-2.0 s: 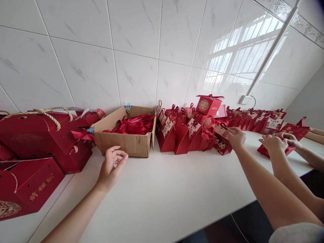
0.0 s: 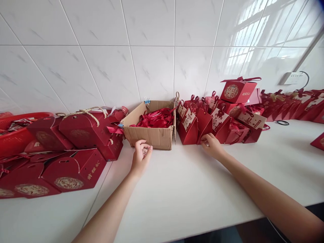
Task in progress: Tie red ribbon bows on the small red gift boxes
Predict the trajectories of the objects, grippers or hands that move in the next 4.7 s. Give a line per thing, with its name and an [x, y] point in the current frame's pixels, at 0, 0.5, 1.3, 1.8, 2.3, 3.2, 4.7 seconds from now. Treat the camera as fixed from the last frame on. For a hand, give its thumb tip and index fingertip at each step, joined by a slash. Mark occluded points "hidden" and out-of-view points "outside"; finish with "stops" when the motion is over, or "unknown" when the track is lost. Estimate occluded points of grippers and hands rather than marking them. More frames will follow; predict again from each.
right hand: [203, 142]/[201, 141] [207, 147]/[205, 146] [204, 143]/[203, 145] [205, 144]/[203, 145] [218, 143]/[216, 145] [222, 143]/[226, 140] [220, 141]/[225, 140]

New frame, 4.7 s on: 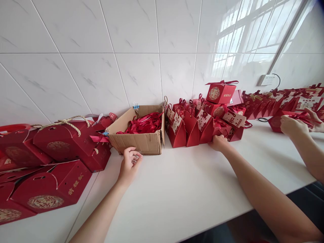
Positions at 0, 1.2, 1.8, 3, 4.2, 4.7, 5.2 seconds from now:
left hand: [142, 156]/[135, 150] [141, 157]/[136, 151] [142, 158]/[137, 151] [124, 154]/[113, 149] [133, 151]/[125, 144] [130, 149]/[128, 152] unknown
right hand: [208, 142]/[213, 141] [198, 148]/[199, 150] [194, 148]/[189, 144] [180, 156]/[175, 146] [177, 153]/[174, 144] [178, 154]/[174, 143] [179, 151]/[176, 138]

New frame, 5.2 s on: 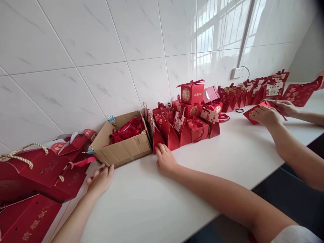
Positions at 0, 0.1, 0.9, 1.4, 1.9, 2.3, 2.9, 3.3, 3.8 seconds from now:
plain red triangular gift box: [171, 135] [171, 135] [171, 135] [171, 135] [171, 135] [171, 135] [167, 129] [166, 135] [166, 135]
right hand: [159, 160]/[155, 147] [159, 160]/[155, 146] [158, 154]/[156, 140] [158, 153]/[154, 145] [159, 153]/[156, 148] [169, 143]/[166, 146] [169, 143]/[165, 143] [172, 143]/[170, 145] [187, 140]/[188, 128]

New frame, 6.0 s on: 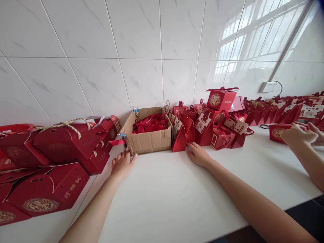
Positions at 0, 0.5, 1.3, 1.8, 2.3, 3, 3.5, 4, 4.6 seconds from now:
plain red triangular gift box: [189, 130] [189, 130] [189, 130] [189, 130] [189, 130] [186, 126] stops
right hand: [188, 151]/[185, 144] [186, 156]/[177, 151] [189, 150]/[186, 150] [186, 151]/[184, 145] [185, 150]/[184, 146] [182, 143]/[181, 141] [179, 139]/[179, 136] [179, 139]/[180, 137] [180, 144]/[181, 142]

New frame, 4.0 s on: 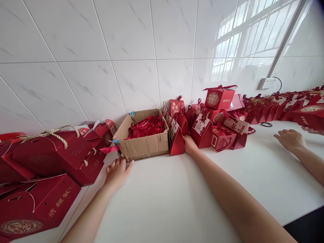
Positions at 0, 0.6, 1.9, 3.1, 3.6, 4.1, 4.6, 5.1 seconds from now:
red triangular gift box with white tag: [202, 131] [202, 131] [201, 131] [193, 123] [195, 124] [197, 127] stops
right hand: [178, 142]/[179, 139] [179, 147]/[180, 145] [198, 141]/[200, 143] [189, 139]/[191, 137] [190, 138]/[192, 136] [194, 149]/[194, 144] [188, 162]/[184, 151] [177, 150]/[187, 136]

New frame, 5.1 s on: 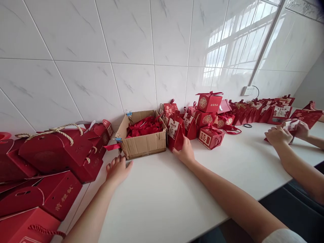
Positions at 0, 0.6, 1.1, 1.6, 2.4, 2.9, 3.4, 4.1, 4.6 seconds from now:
left hand: [131, 161]/[126, 160] [130, 161]/[126, 161] [130, 161]/[125, 160] [130, 161]/[125, 159] [131, 162]/[127, 160] [134, 187]/[126, 178] outside outside outside
right hand: [174, 148]/[182, 136] [184, 145]/[184, 143] [177, 150]/[177, 143] [178, 150]/[177, 149] [175, 153]/[175, 148] [176, 161]/[176, 154] [161, 188]/[155, 177] [161, 180]/[166, 164] [161, 180]/[166, 165]

